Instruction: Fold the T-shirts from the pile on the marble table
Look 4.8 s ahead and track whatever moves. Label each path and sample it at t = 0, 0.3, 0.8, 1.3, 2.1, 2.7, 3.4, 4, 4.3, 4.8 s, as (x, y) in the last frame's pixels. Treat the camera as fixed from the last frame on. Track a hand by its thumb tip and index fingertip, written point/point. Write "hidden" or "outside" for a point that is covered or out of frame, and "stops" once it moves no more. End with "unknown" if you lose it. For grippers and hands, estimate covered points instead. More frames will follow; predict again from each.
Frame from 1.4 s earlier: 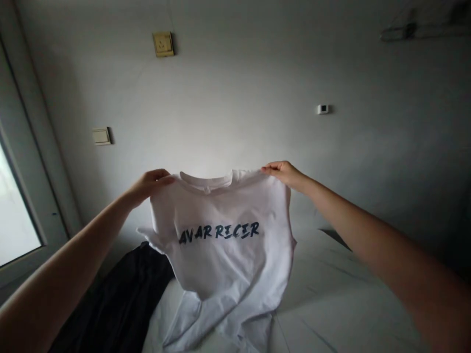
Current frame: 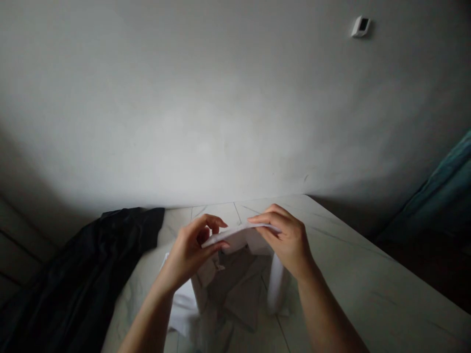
white T-shirt with dark lettering: (230, 284) (230, 285) (228, 290) (227, 293) (227, 280) (218, 290) (221, 289) (227, 294) (224, 294) (225, 297)
left hand: (228, 241)/(222, 232) (228, 232)/(223, 239) (231, 238)/(231, 240) (228, 236)/(229, 238) (212, 219)/(208, 222) (215, 238)/(213, 230) (216, 235)/(222, 243) (233, 252)/(228, 256) (209, 249)/(215, 255) (229, 259)/(224, 253)
right hand: (256, 221)/(248, 224) (254, 223)/(248, 227) (233, 243)/(235, 240) (238, 240)/(234, 236) (260, 219)/(257, 221) (223, 245)/(218, 245) (230, 251)/(228, 239) (242, 239)/(245, 247) (233, 251)/(243, 252) (234, 245)/(244, 251)

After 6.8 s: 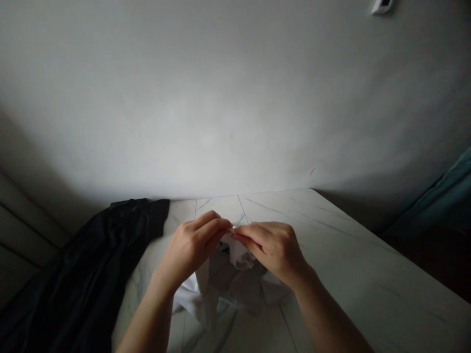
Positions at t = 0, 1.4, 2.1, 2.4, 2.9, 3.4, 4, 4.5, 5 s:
white T-shirt with dark lettering: (227, 275) (208, 234) (218, 330) (218, 248) (234, 207) outside (227, 273) (229, 254) (230, 254)
left hand: (226, 232)/(233, 229) (110, 135)/(111, 145) (128, 269)/(138, 261) (140, 184)/(142, 183) (144, 140)/(132, 148) (137, 211)/(138, 209) (193, 209)/(191, 213) (197, 201)/(196, 203) (202, 204)/(206, 205)
right hand: (234, 235)/(232, 238) (291, 131)/(287, 140) (283, 248)/(271, 246) (284, 159)/(288, 164) (309, 119)/(313, 128) (343, 199)/(340, 206) (254, 206)/(256, 207) (252, 198)/(253, 198) (249, 198)/(247, 200)

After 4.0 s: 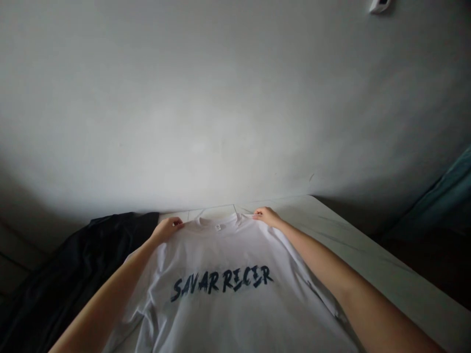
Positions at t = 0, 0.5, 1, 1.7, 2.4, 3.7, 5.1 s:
white T-shirt with dark lettering: (223, 299) (225, 274) (227, 275) (229, 281) (227, 291) (219, 256) (217, 264)
left hand: (184, 224)/(182, 228) (190, 213)/(188, 215) (195, 217)/(200, 217) (212, 223)/(208, 213) outside (191, 289)/(196, 271) (146, 294)/(145, 277)
right hand: (251, 217)/(254, 219) (250, 207)/(250, 208) (246, 209)/(244, 210) (235, 218)/(238, 208) (314, 284)/(321, 286) (258, 275)/(263, 263) (312, 268)/(305, 266)

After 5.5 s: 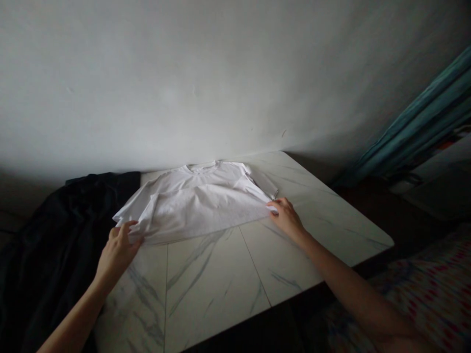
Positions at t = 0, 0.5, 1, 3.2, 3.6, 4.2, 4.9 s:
white T-shirt with dark lettering: (200, 202) (204, 200) (205, 200) (217, 247) (213, 243) (213, 243) (210, 230)
left hand: (141, 235)/(137, 224) (201, 236)/(201, 235) (193, 237)/(198, 237) outside (119, 344)/(126, 330) (151, 220)/(152, 214) (182, 172)/(181, 174)
right hand: (273, 211)/(267, 206) (225, 231)/(224, 235) (227, 228)/(227, 232) unknown

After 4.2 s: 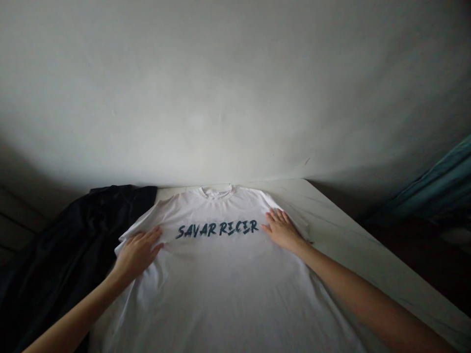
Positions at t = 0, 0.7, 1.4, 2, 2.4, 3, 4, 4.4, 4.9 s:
white T-shirt with dark lettering: (219, 270) (218, 257) stops
left hand: (160, 241)/(162, 234) (197, 190)/(196, 191) (209, 196)/(207, 187) (187, 212)/(187, 202) (195, 208)/(191, 198) (185, 236)/(187, 222) (155, 311)/(155, 281) (216, 330)/(218, 294) (182, 315)/(189, 280)
right hand: (263, 224)/(264, 213) (237, 188)/(237, 188) (221, 195)/(219, 188) (238, 205)/(240, 195) (226, 206)/(228, 199) (253, 224)/(253, 212) (282, 268)/(286, 248) (225, 316)/(225, 283) (260, 290)/(259, 264)

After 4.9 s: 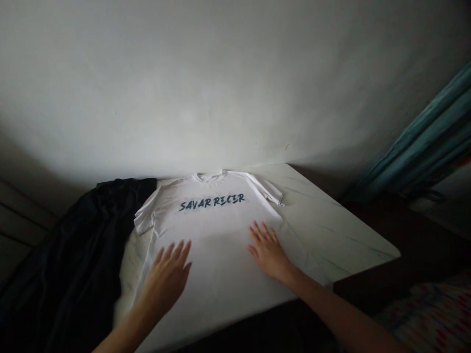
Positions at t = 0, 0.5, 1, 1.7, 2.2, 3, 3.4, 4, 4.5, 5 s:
white T-shirt with dark lettering: (216, 243) (216, 243) (216, 243) (216, 243) (216, 243) (216, 243) (216, 243) (216, 243) (205, 232) (206, 228)
left hand: (189, 265)/(192, 244) (173, 239)/(173, 224) (207, 197)/(207, 189) (195, 186)/(194, 178) (188, 188)/(182, 182) (170, 189)/(163, 186) (177, 190)/(173, 185) (248, 180)/(248, 174) (253, 181)/(251, 174) (254, 182)/(250, 174)
right hand: (248, 245)/(247, 229) (252, 217)/(252, 205) (205, 201)/(203, 193) (223, 183)/(224, 177) (210, 181)/(210, 176) (187, 185)/(187, 180) (190, 184)/(186, 179) (262, 176)/(260, 174) (268, 179)/(267, 180) (275, 178)/(276, 176)

